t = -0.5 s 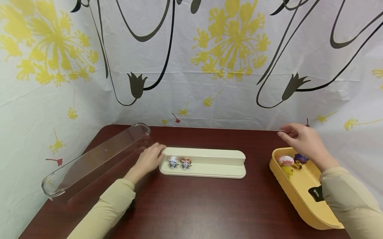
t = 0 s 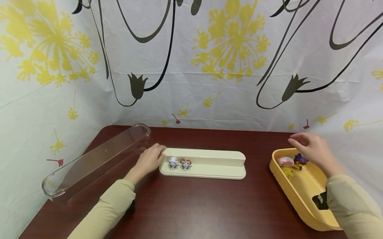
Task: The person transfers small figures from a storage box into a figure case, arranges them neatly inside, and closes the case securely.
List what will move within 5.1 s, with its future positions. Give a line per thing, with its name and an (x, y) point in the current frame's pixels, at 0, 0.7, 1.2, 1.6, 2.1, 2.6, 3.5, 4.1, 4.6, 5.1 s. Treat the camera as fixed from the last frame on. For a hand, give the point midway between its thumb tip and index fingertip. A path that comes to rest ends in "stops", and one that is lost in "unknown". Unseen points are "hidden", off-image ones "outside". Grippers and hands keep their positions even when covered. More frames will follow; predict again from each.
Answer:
right hand: (293, 139) (292, 153) (292, 157) (294, 159) (296, 163) (291, 167) (289, 171) (289, 170) (291, 166) (295, 162)

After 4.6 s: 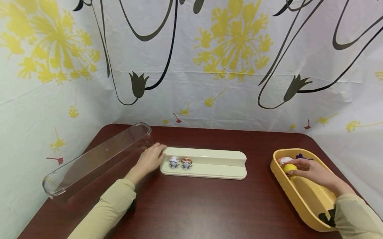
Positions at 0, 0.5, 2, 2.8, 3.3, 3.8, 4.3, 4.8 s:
yellow figurine: (290, 171) (294, 167) (282, 153) (268, 153) (258, 154) (249, 156) (241, 158) (233, 160)
right hand: (292, 167) (297, 163) (285, 150) (270, 149) (259, 151) (251, 153) (242, 155) (234, 157)

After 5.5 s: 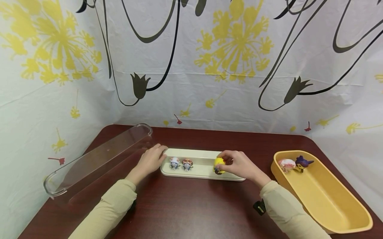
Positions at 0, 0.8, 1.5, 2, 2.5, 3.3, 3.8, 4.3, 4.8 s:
yellow figurine: (220, 166) (208, 167) (204, 167) stops
right hand: (220, 164) (209, 165) (205, 165) (203, 165) (202, 164) (202, 163) (204, 164) (210, 162) (224, 156)

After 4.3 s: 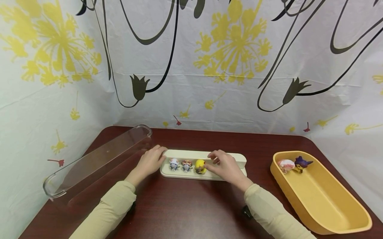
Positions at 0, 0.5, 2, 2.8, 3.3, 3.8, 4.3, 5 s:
right hand: (209, 163) (223, 157) (262, 143) (285, 141) (292, 146) (293, 151) (288, 156) (288, 159)

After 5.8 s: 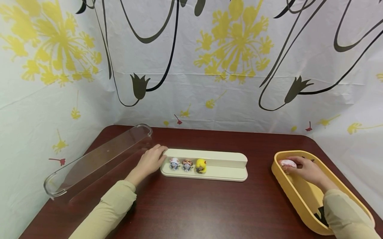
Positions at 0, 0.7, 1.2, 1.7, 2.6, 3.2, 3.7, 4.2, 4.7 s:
white and pink figurine: (288, 165) (288, 166) (289, 166) (293, 165) (295, 163) (297, 161) (293, 158) (287, 157) (277, 156)
right hand: (289, 164) (290, 164) (290, 164) (295, 163) (299, 160) (299, 157) (296, 155) (289, 155) (279, 154)

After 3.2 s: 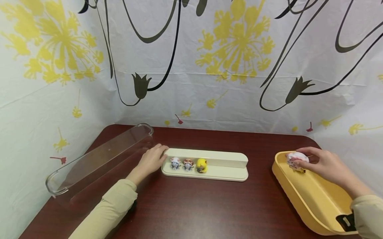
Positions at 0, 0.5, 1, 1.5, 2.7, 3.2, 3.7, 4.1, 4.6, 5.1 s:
white and pink figurine: (297, 161) (294, 158) (288, 157) (278, 156) (258, 163) (252, 166) (245, 168) (238, 170) (229, 170) (223, 168)
right hand: (300, 157) (297, 155) (289, 155) (280, 154) (261, 160) (255, 164) (247, 166) (241, 168) (231, 168) (225, 166)

